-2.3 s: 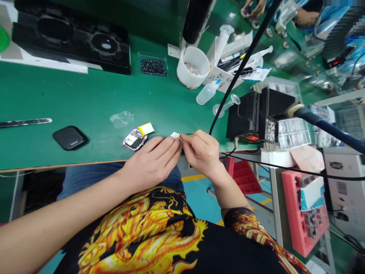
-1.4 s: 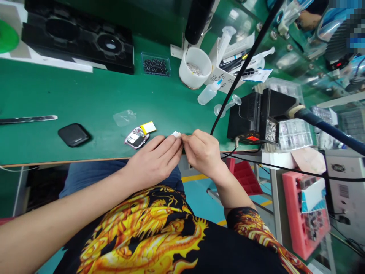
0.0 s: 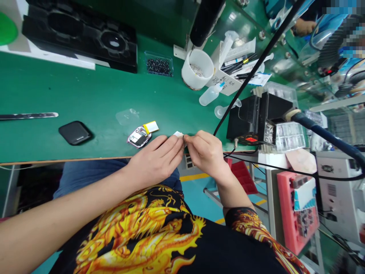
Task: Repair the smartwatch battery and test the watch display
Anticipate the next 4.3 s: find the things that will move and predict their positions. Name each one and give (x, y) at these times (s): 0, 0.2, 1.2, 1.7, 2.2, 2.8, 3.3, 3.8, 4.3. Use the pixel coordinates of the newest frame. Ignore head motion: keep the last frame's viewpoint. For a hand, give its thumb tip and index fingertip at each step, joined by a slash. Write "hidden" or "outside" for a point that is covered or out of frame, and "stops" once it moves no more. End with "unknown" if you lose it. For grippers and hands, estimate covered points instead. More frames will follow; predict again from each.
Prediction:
small metal blade: (184, 138) (194, 133) (198, 126) hidden hidden hidden hidden hidden hidden
left hand: (178, 157)/(184, 147) (177, 157)/(184, 146) (185, 158)/(184, 143) (169, 198)/(170, 178) (143, 164)/(138, 162) (143, 159)/(136, 162) (143, 159)/(136, 162) (143, 164)/(138, 164) (121, 196)/(122, 198)
right hand: (188, 141)/(185, 144) (198, 136)/(193, 135) (200, 126)/(199, 127) unknown

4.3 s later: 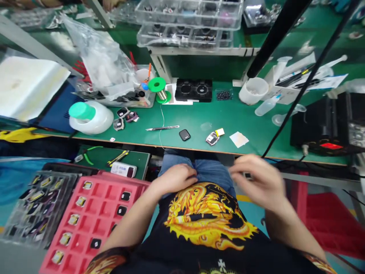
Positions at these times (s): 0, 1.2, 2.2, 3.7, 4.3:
open smartwatch body with attached battery: (213, 139) (213, 139) (213, 141) (216, 143) (216, 145)
black metal tweezers: (163, 128) (222, 174) (233, 157) hidden (228, 157)
left hand: (197, 180)/(197, 182) (214, 176)/(225, 175) (216, 144)/(210, 139) (218, 148)/(217, 134) (211, 143)/(214, 142)
right hand: (231, 178)/(226, 173) (218, 179)/(212, 161) (231, 154)/(226, 150) unknown

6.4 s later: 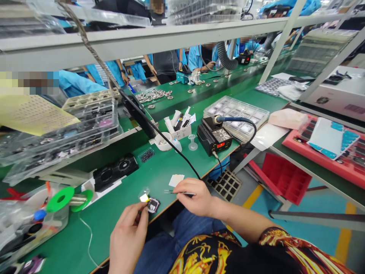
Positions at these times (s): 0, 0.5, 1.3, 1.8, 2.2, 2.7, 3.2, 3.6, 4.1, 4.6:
black metal tweezers: (180, 193) (191, 177) (189, 175) (190, 177) (184, 189) (180, 214) (171, 204) (164, 198) stops
left hand: (147, 208)/(148, 206) (174, 203)/(173, 194) (184, 192)/(181, 182) (185, 193)/(182, 181) (184, 191)/(182, 183) (178, 209)/(179, 200) (163, 220)/(165, 217) (137, 219)/(136, 214) (142, 213)/(144, 209) (142, 211)/(144, 206)
right hand: (178, 194)/(174, 196) (191, 176)/(189, 176) (188, 175)/(185, 175) (189, 177)/(187, 178) (193, 200)/(185, 202) (192, 231)/(192, 231) unknown

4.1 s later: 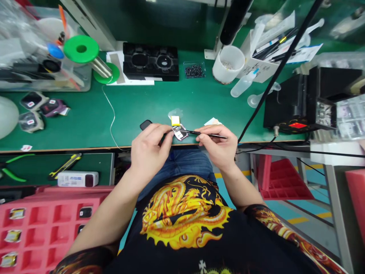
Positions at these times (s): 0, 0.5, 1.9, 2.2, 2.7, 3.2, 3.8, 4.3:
black metal tweezers: (206, 135) (205, 135) (200, 133) (200, 133) (200, 133) (199, 134) (201, 132) (205, 126)
right hand: (198, 135)/(201, 134) (197, 135)/(200, 134) (193, 132)/(194, 132) (193, 133)/(194, 132) (193, 133)/(193, 132) (194, 134)/(192, 132) (193, 133)/(190, 130) (206, 124)/(202, 123)

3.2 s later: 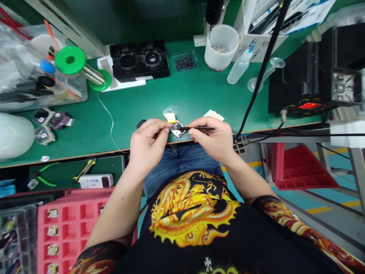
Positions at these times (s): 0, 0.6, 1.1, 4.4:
black metal tweezers: (194, 129) (196, 127) (199, 120) (198, 136)
right hand: (189, 130)/(187, 127) (188, 129)/(185, 126) (199, 118)/(197, 117) (186, 136)/(182, 133)

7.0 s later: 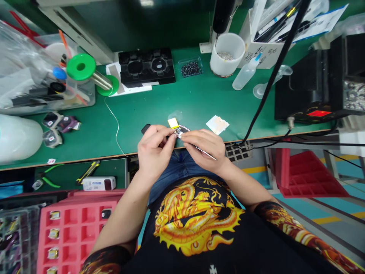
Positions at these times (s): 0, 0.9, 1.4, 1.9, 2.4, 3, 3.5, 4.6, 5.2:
black metal tweezers: (201, 149) (200, 152) (202, 150) (200, 150) (203, 149) (200, 151) (200, 151) (202, 150) (211, 144)
right hand: (186, 143)/(181, 143) (186, 144)/(179, 143) (186, 142)/(182, 142) (187, 142)/(181, 142) (187, 141)/(183, 142) (186, 143)/(181, 142) (186, 142)/(181, 142) (188, 141)/(181, 142) (194, 138)/(189, 139)

